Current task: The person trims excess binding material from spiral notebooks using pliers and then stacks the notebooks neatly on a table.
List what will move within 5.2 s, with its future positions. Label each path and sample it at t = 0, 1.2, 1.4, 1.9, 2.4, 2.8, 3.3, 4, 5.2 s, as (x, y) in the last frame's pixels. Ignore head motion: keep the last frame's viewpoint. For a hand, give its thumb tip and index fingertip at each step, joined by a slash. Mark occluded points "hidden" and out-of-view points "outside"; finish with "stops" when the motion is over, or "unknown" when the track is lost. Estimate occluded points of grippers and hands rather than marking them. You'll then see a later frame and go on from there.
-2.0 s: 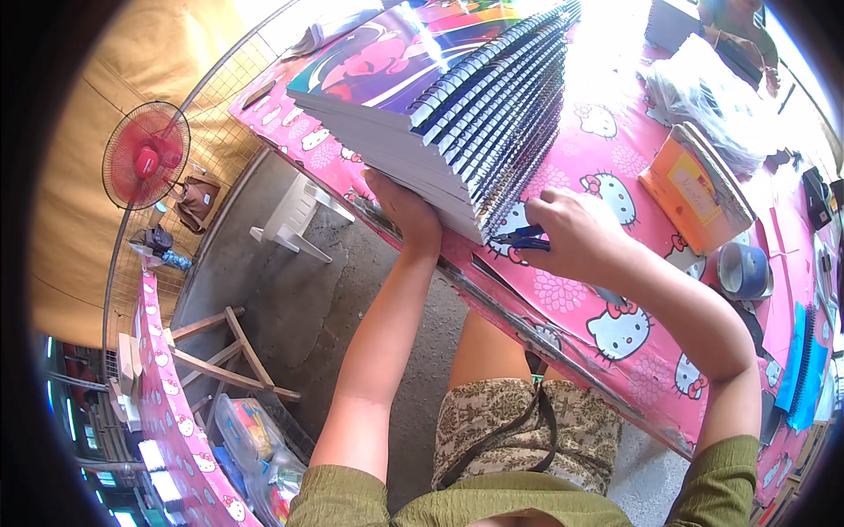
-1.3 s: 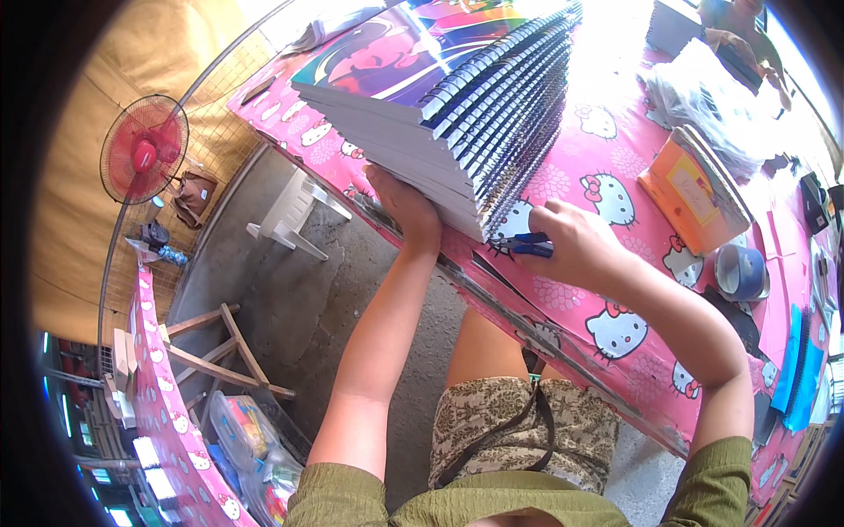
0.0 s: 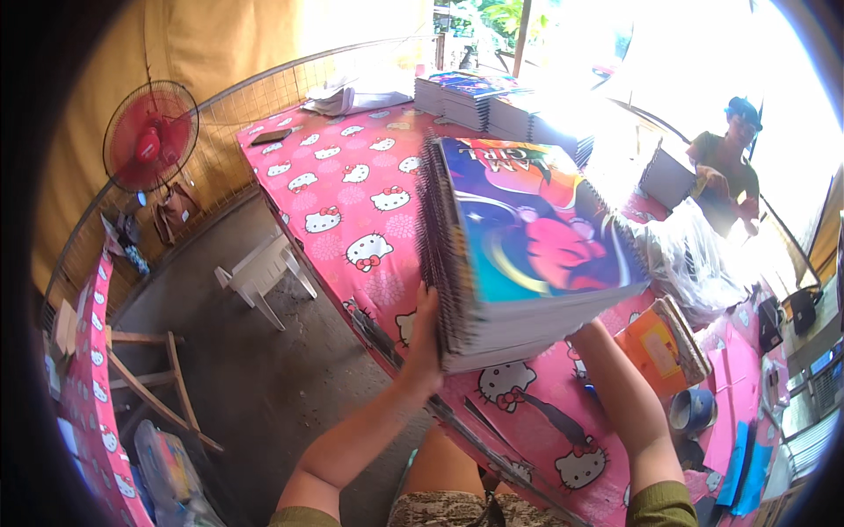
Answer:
tall stack of colorful spiral notebooks: (525, 250) (504, 247) (508, 256) (486, 249) (487, 250) (523, 250) (528, 258) stops
blue-handled cutting pliers: (587, 383) (587, 383) (587, 383) (587, 383) (587, 383) (587, 383) (583, 384) (600, 293) (590, 293)
left hand: (430, 297)/(444, 286) (446, 336)/(489, 324) (452, 383)/(460, 356) (388, 225)/(424, 227) (385, 207)/(444, 215) (359, 186)/(443, 195) (493, 273)/(471, 236) (551, 301)/(539, 293) (550, 295)/(529, 305)
right hand: (557, 246)/(526, 254) (552, 230)/(535, 233) (544, 213)/(526, 222) (548, 311)/(540, 300) (534, 318)/(545, 306) (564, 313)/(600, 245) (580, 399)/(602, 364) (595, 315)/(616, 271) (580, 319)/(621, 282)

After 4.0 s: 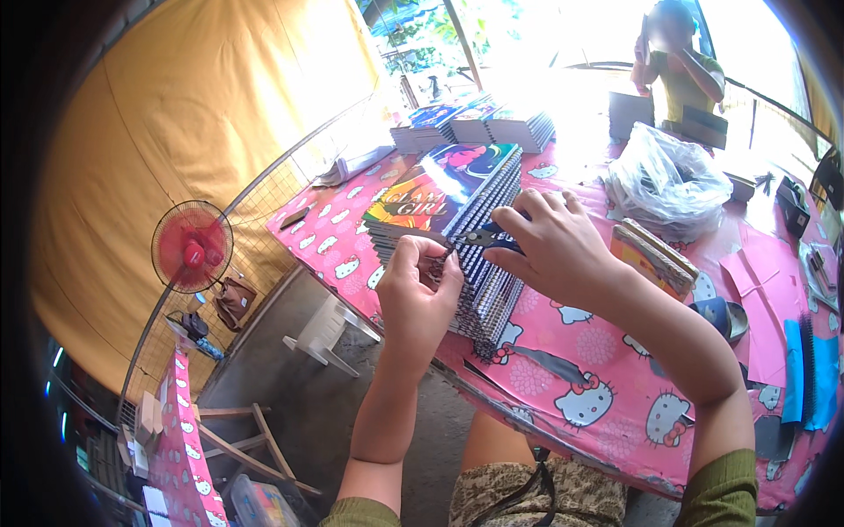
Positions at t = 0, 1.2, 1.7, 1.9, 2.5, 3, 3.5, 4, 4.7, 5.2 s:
blue-handled cutting pliers: (494, 238) (500, 242) (502, 252) (509, 250) (504, 264) (503, 270) (501, 271) (503, 279) (511, 294) (514, 303)
bunch of black spiral coil offcuts: hidden (427, 276) (427, 279) (431, 283) (439, 287) (441, 289) (440, 292) (443, 294) (440, 301) (438, 309)
left hand: (452, 257)/(438, 254) (448, 253)/(431, 264) (448, 256)/(427, 264) (456, 262)/(431, 261) (462, 274)/(436, 264) (466, 281)/(440, 262) (463, 281)/(438, 264) (467, 287)/(442, 266) (464, 297)/(439, 278) (465, 304)/(441, 288)
right hand: (493, 256)/(505, 218) (496, 264)/(529, 224) (500, 274)/(545, 260) (500, 266)/(541, 235) (495, 280)/(533, 248) (496, 286)/(533, 263) (499, 289)/(532, 259) (500, 298)/(534, 272) (506, 308)/(543, 296) (508, 314)/(545, 305)

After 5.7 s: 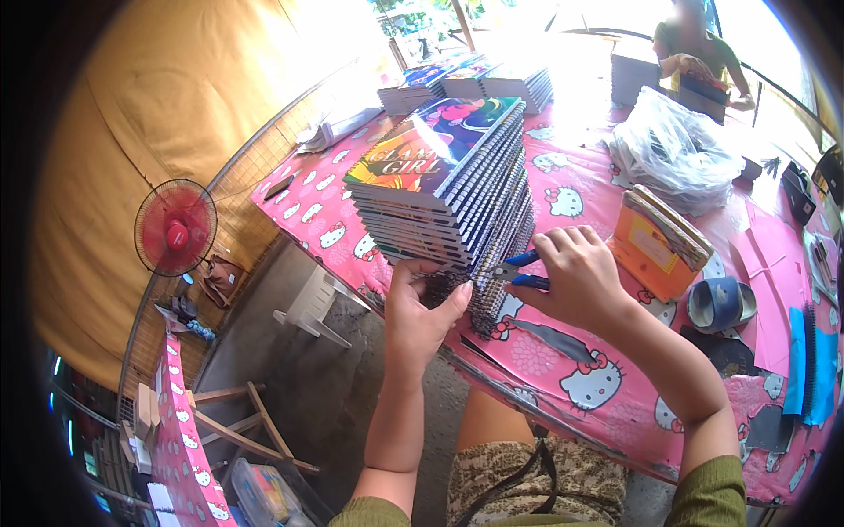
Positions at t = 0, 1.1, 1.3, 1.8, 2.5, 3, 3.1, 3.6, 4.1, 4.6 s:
blue-handled cutting pliers: (517, 270) (508, 281) (510, 285) (516, 293) (512, 298) (518, 302) (514, 303) (515, 307) stops
bunch of black spiral coil offcuts: (438, 290) (448, 296) (443, 297) (441, 304) (457, 312) (459, 316) (459, 314) (462, 320) (465, 323) (467, 325)
left hand: (467, 286)/(439, 269) (473, 292)/(444, 272) (470, 293)/(443, 276) (468, 299)/(442, 282) (480, 310)/(457, 291) (480, 314)/(460, 295) (480, 314)/(459, 293) (485, 319)/(462, 301) (489, 320)/(467, 304) (492, 327)/(468, 306)
right hand: (514, 288)/(545, 251) (508, 298)/(540, 270) (511, 306)/(544, 287) (513, 308)/(547, 289) (512, 313)/(542, 288) (516, 315)/(545, 291) (512, 319)/(541, 295) (514, 325)/(541, 299) stops

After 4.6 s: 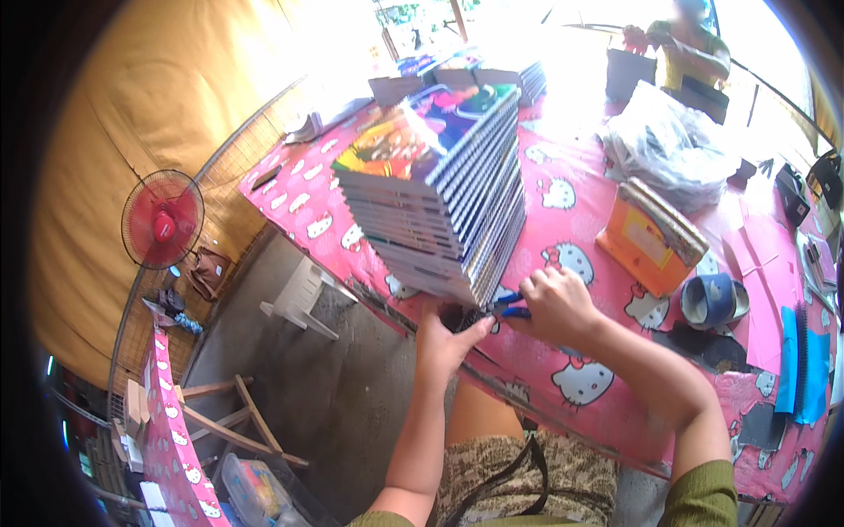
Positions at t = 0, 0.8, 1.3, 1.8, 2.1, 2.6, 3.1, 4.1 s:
blue-handled cutting pliers: (508, 306) (516, 303) (511, 302) (591, 265) (595, 294) (577, 286) (573, 284) (514, 215)
bunch of black spiral coil offcuts: (458, 318) (467, 319) (462, 323) (489, 339) (611, 217) hidden hidden hidden
left hand: (483, 320)/(458, 299) (487, 321)/(460, 301) (482, 321)/(455, 310) (518, 336)/(495, 316) (639, 223)/(626, 206) (715, 123)/(666, 93) (563, 80)/(521, 24) (519, 171)/(495, 160)
right hand: (511, 323)/(534, 292) (516, 316)/(544, 289) (514, 317)/(541, 283) (595, 254)/(574, 290) (600, 245)/(566, 273) (585, 251)/(554, 282) (574, 273)/(561, 279) (505, 237)/(513, 201)

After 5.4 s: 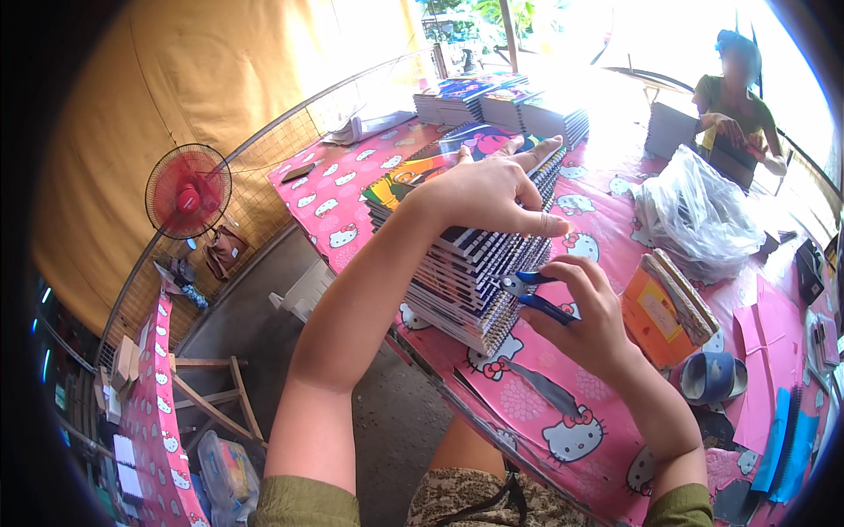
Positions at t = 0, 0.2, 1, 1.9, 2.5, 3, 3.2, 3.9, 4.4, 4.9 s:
blue-handled cutting pliers: (534, 291) (531, 291) (532, 293) (530, 305) (530, 312) (529, 312) (526, 310) (516, 316) (520, 324) (526, 329)
left hand: (557, 236)/(518, 229) (560, 236)/(520, 228) (556, 235)/(517, 223) (552, 236)/(518, 222) (546, 233)/(519, 218) (545, 236)/(521, 215) (546, 234)/(522, 217) (540, 231)/(521, 217) (543, 232)/(522, 216) (546, 236)/(520, 215)
right hand: (524, 313)/(543, 272) (522, 312)/(540, 276) (530, 315)/(547, 274) (523, 321)/(539, 297) (523, 326)/(537, 302) (529, 334)/(541, 299) (528, 330)/(540, 295) (523, 326)/(529, 316) (523, 340)/(532, 309) (524, 347)/(534, 316)

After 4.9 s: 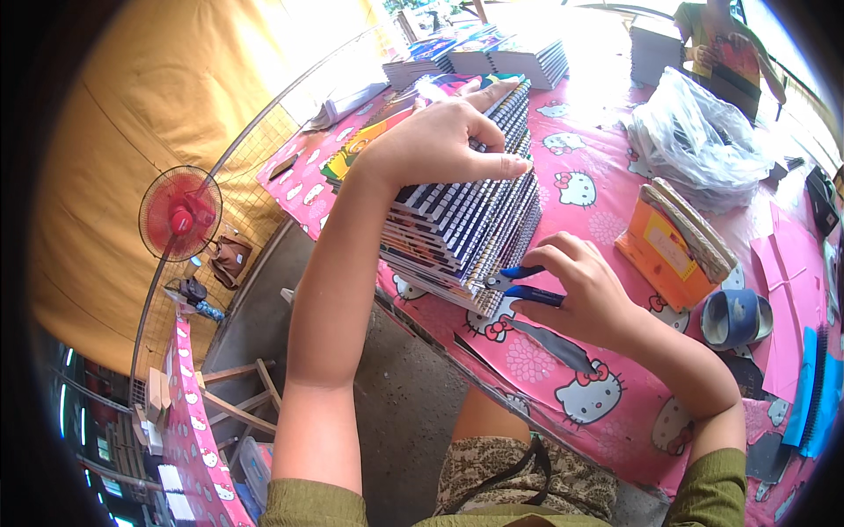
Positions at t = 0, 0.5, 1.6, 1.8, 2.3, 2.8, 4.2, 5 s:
blue-handled cutting pliers: (520, 283) (513, 288) (520, 291) (525, 289) (522, 292) (517, 293) (520, 303) (525, 308)
right hand: (520, 304)/(527, 268) (514, 280)/(530, 290) (522, 313)/(529, 278) (526, 306)/(537, 272) (521, 307)/(534, 283) (519, 303)/(535, 293) (524, 321)/(528, 288) (525, 325)/(533, 298)

